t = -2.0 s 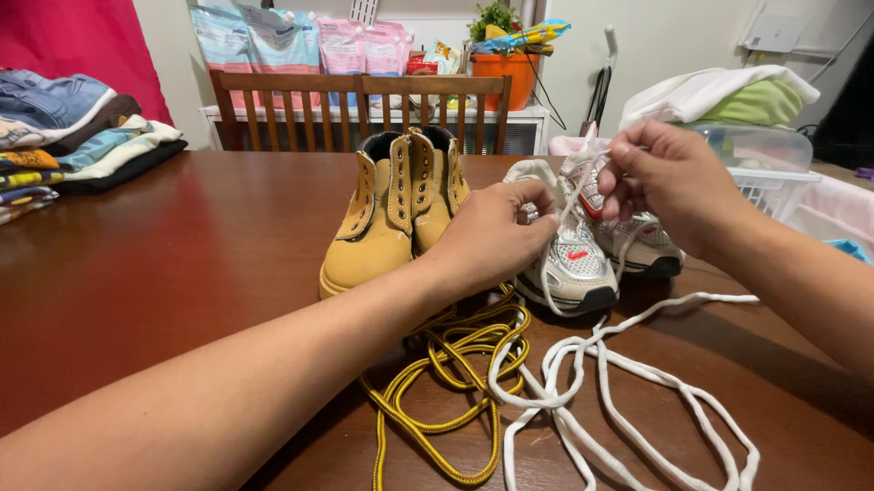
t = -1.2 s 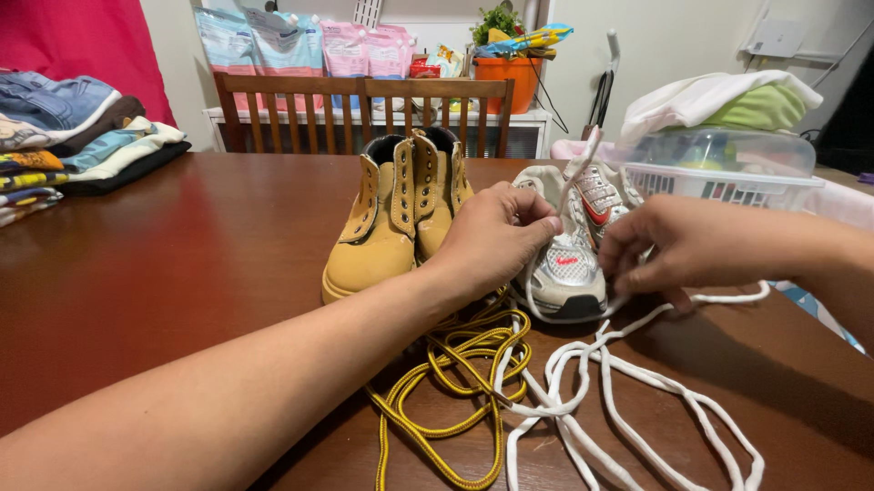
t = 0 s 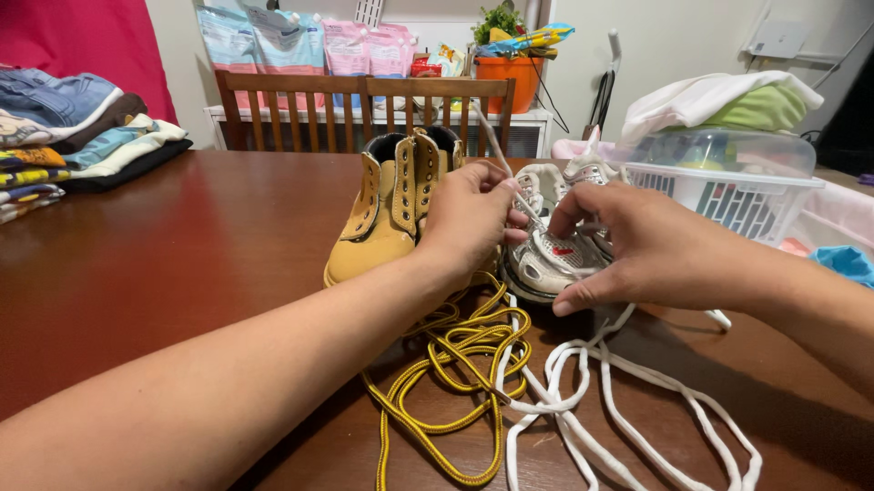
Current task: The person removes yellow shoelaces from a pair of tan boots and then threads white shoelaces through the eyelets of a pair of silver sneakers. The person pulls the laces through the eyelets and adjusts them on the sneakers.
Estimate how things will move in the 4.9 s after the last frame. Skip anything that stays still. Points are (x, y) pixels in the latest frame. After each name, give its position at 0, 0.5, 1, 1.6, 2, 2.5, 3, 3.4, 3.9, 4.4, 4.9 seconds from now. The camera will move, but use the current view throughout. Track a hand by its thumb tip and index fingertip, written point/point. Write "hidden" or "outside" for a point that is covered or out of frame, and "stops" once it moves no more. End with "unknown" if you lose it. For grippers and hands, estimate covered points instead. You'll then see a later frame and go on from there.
white shoelace: (544, 248) (532, 224) (524, 216) (551, 243) (553, 249) (563, 251) (552, 247) (546, 242) (557, 248) (548, 242) (546, 240)
left hand: (516, 179)/(520, 188) (442, 146)/(453, 153) (413, 115)/(414, 119) (526, 233)/(533, 204) (523, 236)/(522, 219) (532, 236)/(517, 225) (506, 204)/(494, 192) (473, 184)/(455, 172) (526, 226)/(531, 209) (495, 190)/(486, 187) (470, 181)/(456, 181)
right hand: (555, 312)/(557, 239) (560, 310)/(560, 252) (565, 307)/(562, 254) (566, 308)/(558, 254) (574, 313)/(555, 256) (581, 278)/(588, 253) (568, 300)/(569, 259) (573, 302)/(570, 262) (559, 300)/(553, 257) (563, 300)/(565, 259) (563, 298)/(568, 256)

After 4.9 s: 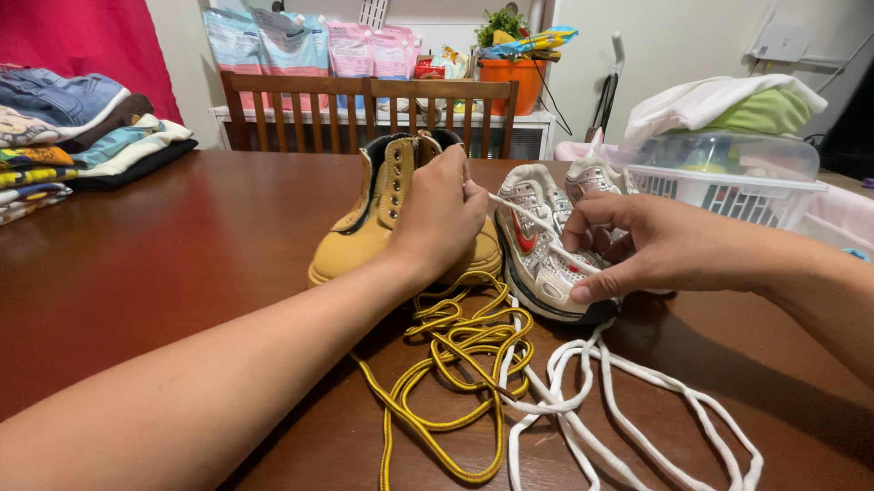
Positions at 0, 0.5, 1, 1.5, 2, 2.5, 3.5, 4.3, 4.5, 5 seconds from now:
white shoelace: (552, 240) (558, 246) (556, 243) (570, 223) (591, 204) (548, 199) (489, 220) (609, 296) (614, 301) (611, 304)
silver sneaker with red logo: (549, 252) (552, 253) (550, 254) (560, 261) (560, 261) (560, 261) (560, 261) (571, 253) stops
left hand: (476, 181)/(463, 182) (519, 221)/(513, 212) (492, 187)/(485, 201) (558, 245)/(588, 182) (557, 216)/(524, 251) (490, 157)/(478, 182) (613, 272)/(630, 248) (589, 266)/(559, 250) (589, 266)/(566, 249) (585, 266)/(567, 246)
right hand: (569, 298)/(574, 257) (564, 266)/(579, 260) (564, 274)/(572, 258) (603, 231)/(603, 255) (630, 182)/(606, 187) (676, 134)/(649, 133) (646, 192)/(634, 186) (620, 219)/(617, 210) (621, 232)/(616, 218) (609, 241)/(606, 242)

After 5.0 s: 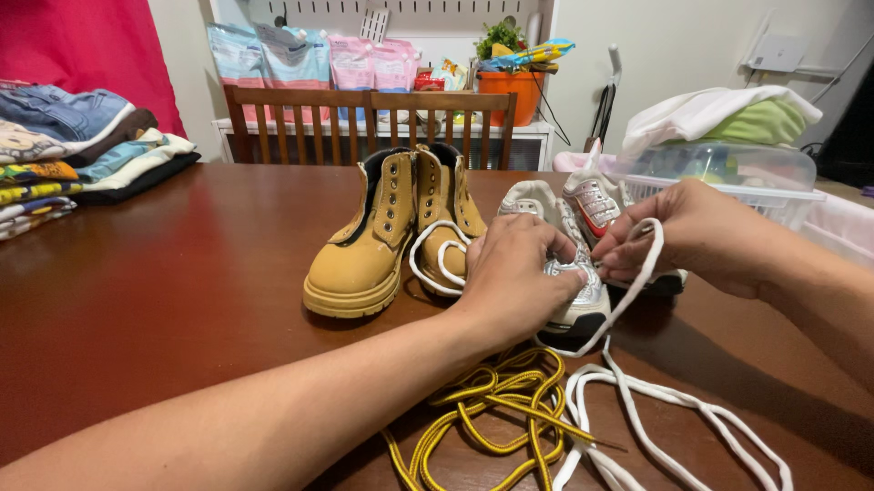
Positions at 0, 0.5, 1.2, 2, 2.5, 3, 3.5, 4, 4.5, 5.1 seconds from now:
white shoelace: (612, 316) (611, 318) (606, 314) (584, 313) (579, 314) (592, 323) (597, 351) (535, 348) (543, 347) (542, 347)
silver sneaker with red logo: (574, 267) (573, 265) (569, 272) (559, 274) (560, 277) (562, 275) (549, 268) (550, 269) (563, 276) (562, 275)
left hand: (585, 279)/(566, 259) (579, 280)/(563, 262) (559, 256)/(562, 259) (564, 268)/(559, 256) (562, 270)/(557, 255) (549, 254)/(562, 217) (514, 212)/(532, 189) (459, 200)/(467, 180) (567, 253)/(563, 235) (563, 250)/(557, 238)
right hand: (608, 254)/(605, 254) (596, 252)/(602, 248) (582, 263)/(594, 258) (591, 270)/(594, 274) (577, 270)/(591, 277) (584, 270)/(571, 238) (581, 258)/(574, 248) (587, 257)/(570, 252) stops

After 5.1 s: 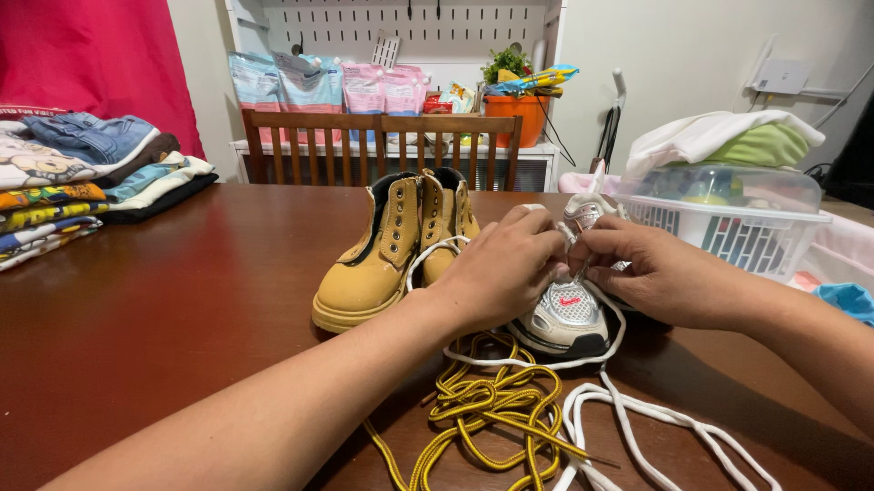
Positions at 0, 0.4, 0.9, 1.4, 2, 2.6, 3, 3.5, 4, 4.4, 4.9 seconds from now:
white shoelace: (546, 366) (539, 363) (539, 363) (508, 297) (554, 331) (526, 291) (539, 252) (535, 252) (552, 238) (552, 226) (547, 216)
left hand: (565, 270)/(560, 258) (539, 247)/(546, 238) (552, 281)/(556, 267) (509, 218)/(507, 214) (553, 275)/(563, 259) (542, 243)/(537, 238) (484, 208)/(481, 215) (535, 233)/(534, 234) (544, 221)/(546, 227) (515, 215)/(539, 217) (480, 239)/(495, 258)
right hand: (582, 277)/(571, 272) (582, 277)/(572, 271) (581, 277)/(571, 272) (582, 278)/(573, 274) (582, 277)/(575, 270) (586, 277)/(571, 270) (579, 280)/(570, 274) (583, 269)/(571, 269) (568, 273)/(543, 265) (581, 242)/(586, 266) (598, 224)/(585, 220)

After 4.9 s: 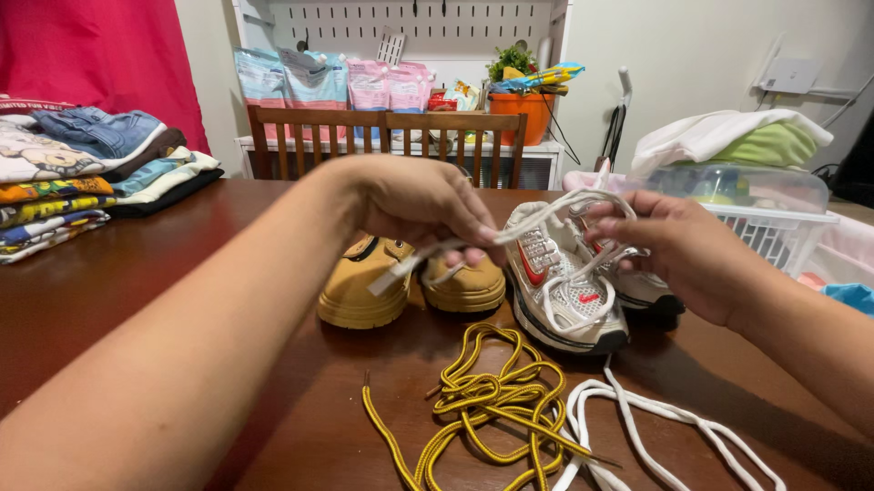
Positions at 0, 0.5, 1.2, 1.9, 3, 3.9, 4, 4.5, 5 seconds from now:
white shoelace: (553, 211) (583, 279) (560, 237) (553, 232) (563, 237) (552, 248) (557, 230) (546, 180) (546, 201)
left hand: (485, 234)/(500, 254) (566, 266)/(575, 273) (493, 263)/(505, 269) (478, 267)/(490, 275) (519, 260)/(532, 271) (527, 245)/(533, 251) (526, 216)/(539, 219) (404, 125)/(410, 125) (389, 135)/(394, 138)
right hand: (604, 220)/(590, 216) (580, 253)/(557, 235) (634, 218)/(605, 207) (634, 193)/(599, 220) (607, 234)/(609, 226) (585, 251)/(562, 240) (569, 257)/(544, 255) (622, 199)/(610, 232) (606, 220)/(598, 251)

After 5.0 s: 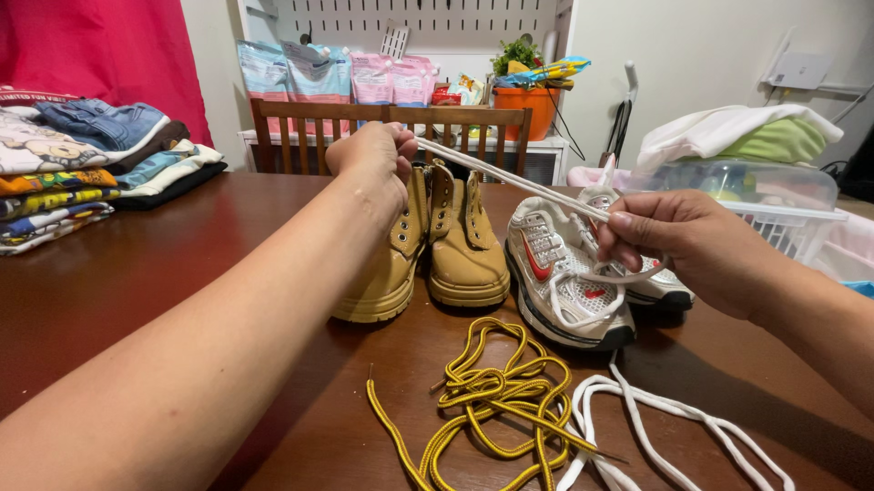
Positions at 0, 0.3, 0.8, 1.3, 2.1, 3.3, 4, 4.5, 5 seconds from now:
white shoelace: (553, 196) (554, 205) (596, 221) (591, 227) (568, 237) (540, 234) (535, 232) (535, 211) (535, 242)
silver sneaker with red logo: (565, 278) (565, 278) (565, 278) (565, 278) (560, 289) (565, 293) stops
left hand: (395, 129)/(400, 131) (434, 130)/(434, 132) (597, 211)/(580, 245) (601, 211)/(607, 207) (553, 174)/(554, 183) (488, 149)/(490, 157) (480, 142)/(484, 147) (492, 115)/(494, 116) (504, 208)/(496, 175)
right hand: (614, 217)/(605, 248) (618, 211)/(607, 244) (623, 204)/(606, 232) (613, 217)/(588, 234) (573, 289)/(555, 229) (596, 320)/(620, 298) (584, 302)/(611, 292) (559, 281)/(565, 279) (545, 279)/(562, 277)

